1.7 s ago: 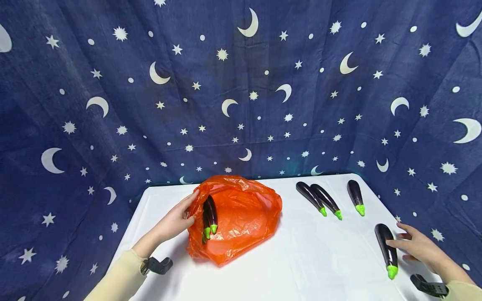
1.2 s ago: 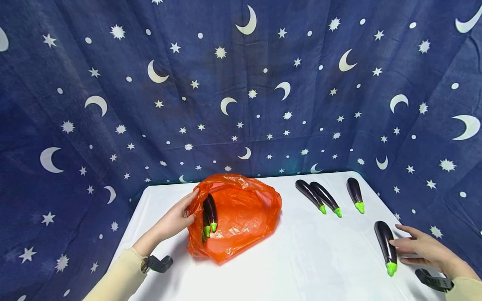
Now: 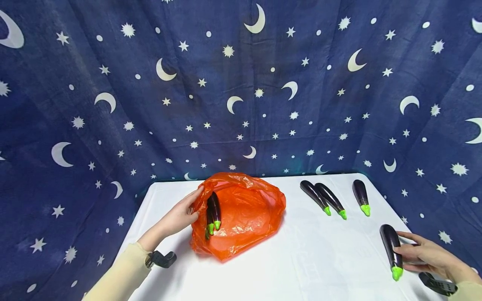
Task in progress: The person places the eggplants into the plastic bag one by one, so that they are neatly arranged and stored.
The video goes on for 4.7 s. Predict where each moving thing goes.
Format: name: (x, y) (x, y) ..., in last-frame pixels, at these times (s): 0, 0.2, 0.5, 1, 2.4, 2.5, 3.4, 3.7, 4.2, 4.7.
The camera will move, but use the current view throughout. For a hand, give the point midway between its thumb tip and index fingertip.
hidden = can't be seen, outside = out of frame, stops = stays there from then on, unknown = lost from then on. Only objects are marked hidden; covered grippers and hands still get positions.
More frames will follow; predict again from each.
dark purple eggplant with green stem: (392, 250) (392, 250) (392, 251) (392, 251) (391, 250) (391, 249) (391, 249) (389, 249) (368, 228) (336, 218)
right hand: (401, 245) (401, 245) (401, 246) (402, 245) (400, 244) (399, 244) (399, 244) (397, 243) (377, 225) (343, 213)

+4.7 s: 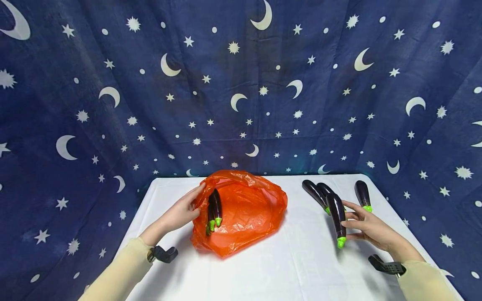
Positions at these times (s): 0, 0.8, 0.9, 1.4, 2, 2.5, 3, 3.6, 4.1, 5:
dark purple eggplant with green stem: (337, 218) (271, 221) (263, 221) (236, 206) (227, 199) stops
right hand: (345, 213) (276, 215) (267, 214) (240, 202) (229, 196) stops

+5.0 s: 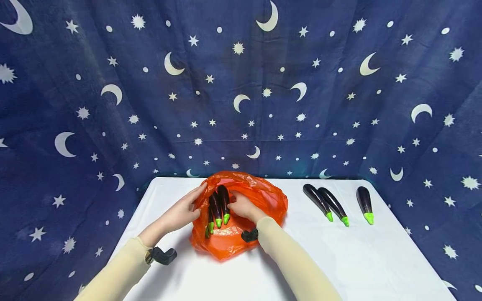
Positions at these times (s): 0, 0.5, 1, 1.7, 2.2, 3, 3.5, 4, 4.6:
dark purple eggplant with green stem: (365, 204) (365, 204) (365, 204) (365, 204) (365, 204) (365, 204) (366, 204) (366, 210) (367, 217)
right hand: (228, 200) (237, 212) (252, 215) (288, 214) (329, 209) (380, 207) (376, 206) unknown

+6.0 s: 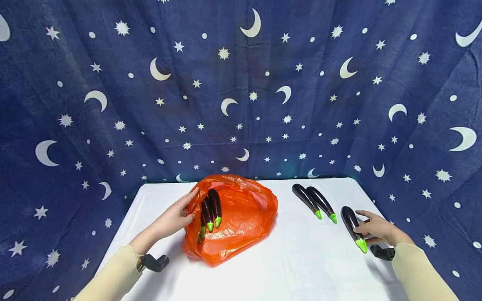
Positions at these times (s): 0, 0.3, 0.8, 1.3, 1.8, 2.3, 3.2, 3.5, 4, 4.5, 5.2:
dark purple eggplant with green stem: (352, 227) (353, 228) (353, 228) (353, 228) (353, 228) (352, 228) (352, 227) (352, 226) (352, 216) (341, 207) (306, 202)
right hand: (359, 222) (359, 222) (360, 223) (360, 223) (360, 224) (358, 223) (357, 222) (358, 221) (358, 213) (347, 204) (313, 199)

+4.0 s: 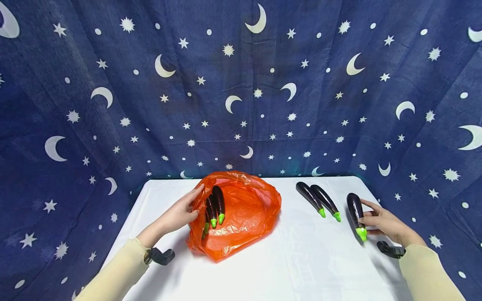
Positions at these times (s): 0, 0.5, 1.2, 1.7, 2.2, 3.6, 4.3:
dark purple eggplant with green stem: (356, 215) (345, 206) (310, 201) (285, 206) (259, 213) (229, 197) (229, 198)
right hand: (363, 212) (352, 202) (318, 197) (291, 202) (264, 208) (231, 195) (229, 196)

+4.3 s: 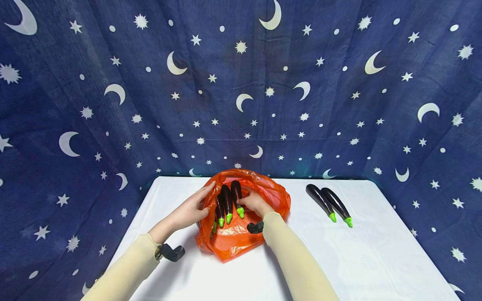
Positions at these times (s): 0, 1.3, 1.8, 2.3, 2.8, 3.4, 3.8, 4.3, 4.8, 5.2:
right hand: (238, 196) (244, 205) (257, 215) (302, 193) (331, 183) (342, 190) (341, 195) (343, 199) (344, 202) (344, 204)

